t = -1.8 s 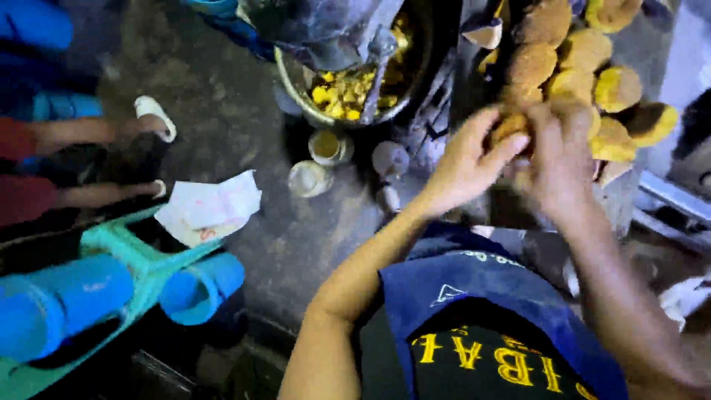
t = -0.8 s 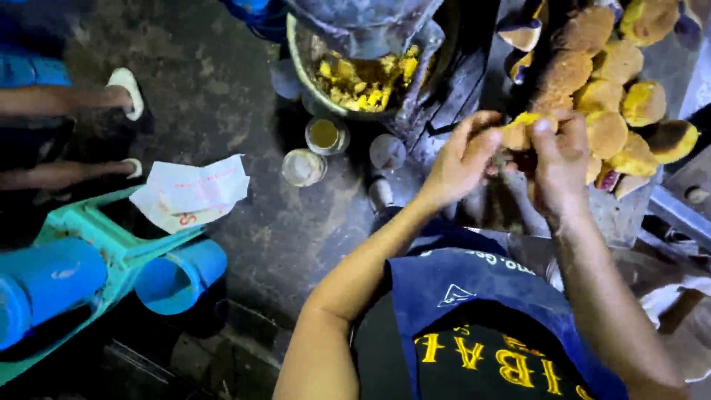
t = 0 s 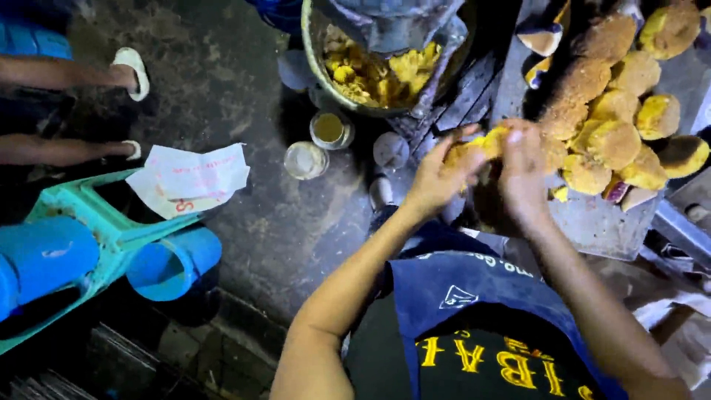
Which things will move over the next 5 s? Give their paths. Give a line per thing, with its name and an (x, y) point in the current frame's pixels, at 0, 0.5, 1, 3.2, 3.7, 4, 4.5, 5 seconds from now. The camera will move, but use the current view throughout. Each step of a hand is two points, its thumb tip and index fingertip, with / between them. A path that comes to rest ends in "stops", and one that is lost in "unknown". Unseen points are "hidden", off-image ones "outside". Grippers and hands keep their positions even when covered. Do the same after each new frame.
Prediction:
browned yellow bun: (480, 146) (440, 143) hidden hidden hidden hidden hidden hidden
browned yellow bun: (562, 119) (562, 119) (562, 119) hidden hidden hidden (559, 179) (587, 167)
left hand: (483, 157)/(476, 131) (435, 148)/(431, 142) (406, 140)/(391, 119) (592, 163)/(540, 117) (571, 111)/(563, 70) (546, 143)/(544, 151) (573, 166)/(572, 166) (603, 180)/(577, 157)
right hand: (517, 131)/(502, 125) (454, 121)/(446, 142) (509, 156)/(541, 129) unknown

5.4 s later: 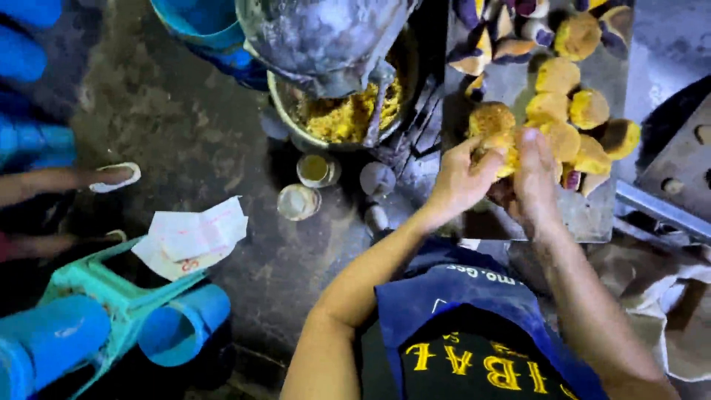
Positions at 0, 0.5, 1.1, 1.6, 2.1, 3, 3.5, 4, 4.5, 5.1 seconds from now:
browned yellow bun: (500, 156) (493, 158) (395, 166) hidden hidden hidden hidden hidden hidden hidden
browned yellow bun: hidden hidden hidden hidden (488, 162) (482, 152) (511, 169) (447, 173) hidden hidden
browned yellow bun: (491, 120) (491, 120) (491, 120) (491, 120) (491, 120) (491, 120) (491, 120) (491, 120) (491, 120) (493, 164)
left hand: (506, 153)/(503, 156) (497, 162)/(498, 148) (385, 164)/(385, 169) (384, 161)/(378, 151) (492, 161)/(479, 161) (493, 152)/(481, 146) (503, 159)/(504, 168) (454, 183)/(453, 177) (319, 101)/(332, 112) (481, 149)/(472, 153)
right hand: (529, 127)/(505, 142) (519, 159)/(508, 138) (403, 134)/(397, 158) (461, 138)/(486, 94) (496, 166)/(507, 139) (503, 142)/(495, 132) (535, 144)/(531, 146) (457, 156)/(457, 160) (392, 119)/(396, 106) (476, 191)/(489, 144)

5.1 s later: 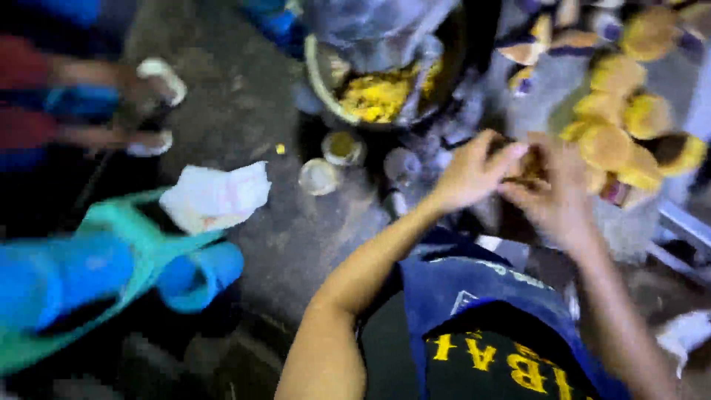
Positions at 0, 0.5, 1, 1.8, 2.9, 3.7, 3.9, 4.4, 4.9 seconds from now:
browned yellow bun: (529, 164) (519, 170) (495, 140) (502, 157) (394, 131) hidden hidden hidden hidden
small yellow bun scrap: (280, 148) (280, 148) (280, 148) (280, 148) (280, 148) (280, 148) (280, 148) (280, 148) (217, 143)
left hand: (519, 146)/(508, 149) (504, 153)/(504, 168) (506, 150)/(505, 129) (476, 168)/(477, 145) (373, 92)/(377, 101) (246, 284)/(245, 284) (216, 237)/(214, 239) (211, 175)/(211, 178) (223, 148)/(218, 145)
right hand: (505, 190)/(528, 142) (537, 139)/(526, 149) (517, 145)/(506, 116) (505, 150)/(505, 141) (430, 132)/(430, 116) (401, 299)/(403, 309) (377, 307)/(381, 319) (174, 207)/(177, 200) (160, 173)/(162, 170)

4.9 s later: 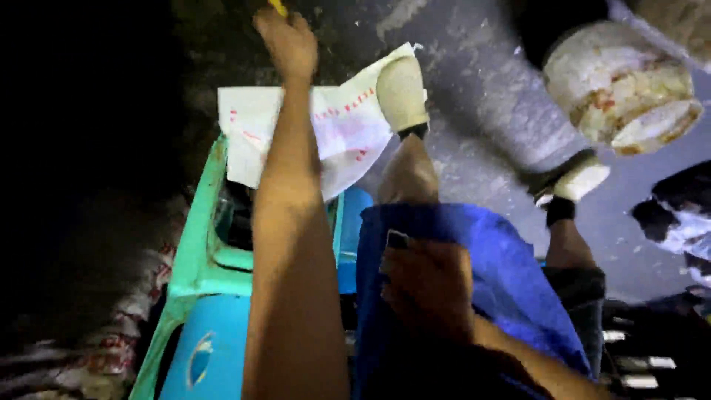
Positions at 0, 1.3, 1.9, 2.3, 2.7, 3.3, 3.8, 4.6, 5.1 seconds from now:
small yellow bun scrap: (278, 8) (655, 124) outside outside hidden hidden hidden hidden hidden
left hand: (299, 20)/(278, 11) (626, 134)/(619, 90) outside outside outside outside unknown
right hand: (386, 283)/(381, 268) (634, 250)/(704, 226) outside outside outside outside unknown

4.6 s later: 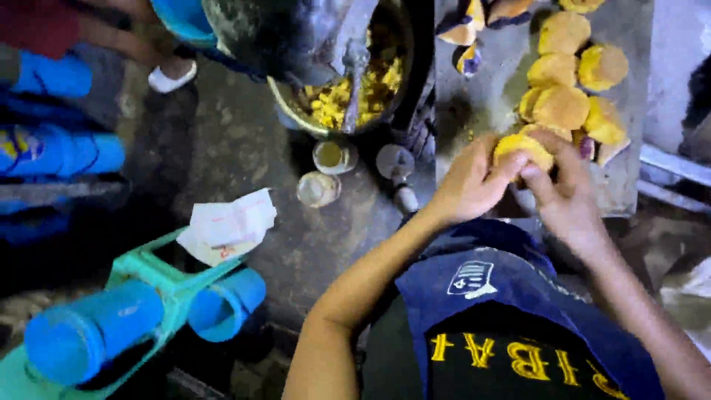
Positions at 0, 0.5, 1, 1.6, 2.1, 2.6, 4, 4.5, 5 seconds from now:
round yellow bun: (522, 152) (567, 163) (433, 149) (420, 150) (367, 146) (365, 113) hidden hidden hidden
round yellow bun: (560, 108) (560, 108) (560, 108) (560, 108) (560, 108) (560, 108) (520, 149) (536, 122) (532, 141)
left hand: (524, 155)/(507, 150) (572, 156)/(558, 172) (445, 151)/(441, 148) (403, 150)/(412, 168) (362, 134)/(369, 138) (365, 120)/(362, 121) (535, 144)/(513, 160) (499, 135)/(497, 122) (551, 154)/(531, 148)
right hand: (531, 162)/(534, 135) (602, 125)/(565, 136) (456, 138)/(440, 126) (433, 118)/(423, 139) (366, 161)/(370, 142) (358, 104)/(368, 100) (542, 158)/(537, 125) (542, 107)/(541, 104) (574, 127)/(552, 126)

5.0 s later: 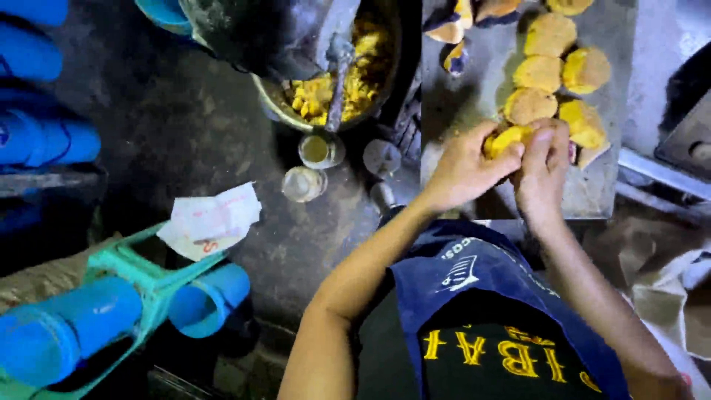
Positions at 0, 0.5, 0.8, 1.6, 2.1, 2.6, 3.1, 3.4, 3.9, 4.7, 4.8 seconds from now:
round yellow bun: (509, 141) (489, 144) (484, 145) (411, 164) (328, 103) hidden hidden hidden hidden hidden hidden
browned yellow bun: (493, 163) (493, 163) (493, 163) (493, 163) (493, 163) (486, 163) (505, 143) (489, 151) (502, 135) (369, 126) (344, 110)
left hand: (525, 155)/(507, 148) (483, 151)/(487, 148) (474, 151)/(478, 122) (412, 155)/(418, 157) (302, 97)/(308, 106) (428, 157)/(434, 145) (525, 148)/(494, 145) (501, 141)/(488, 146) (510, 138)/(502, 123) (344, 121)/(354, 122) (307, 99)/(335, 95)
right hand: (547, 130)/(528, 128) (507, 117)/(492, 121) (501, 133)/(488, 120) (416, 139)/(413, 150) (349, 113)/(349, 104) (480, 184)/(482, 137) (529, 139)/(524, 118) (523, 119)/(496, 124) (527, 120)/(514, 116) (379, 102)/(382, 104) (357, 87)/(364, 77)

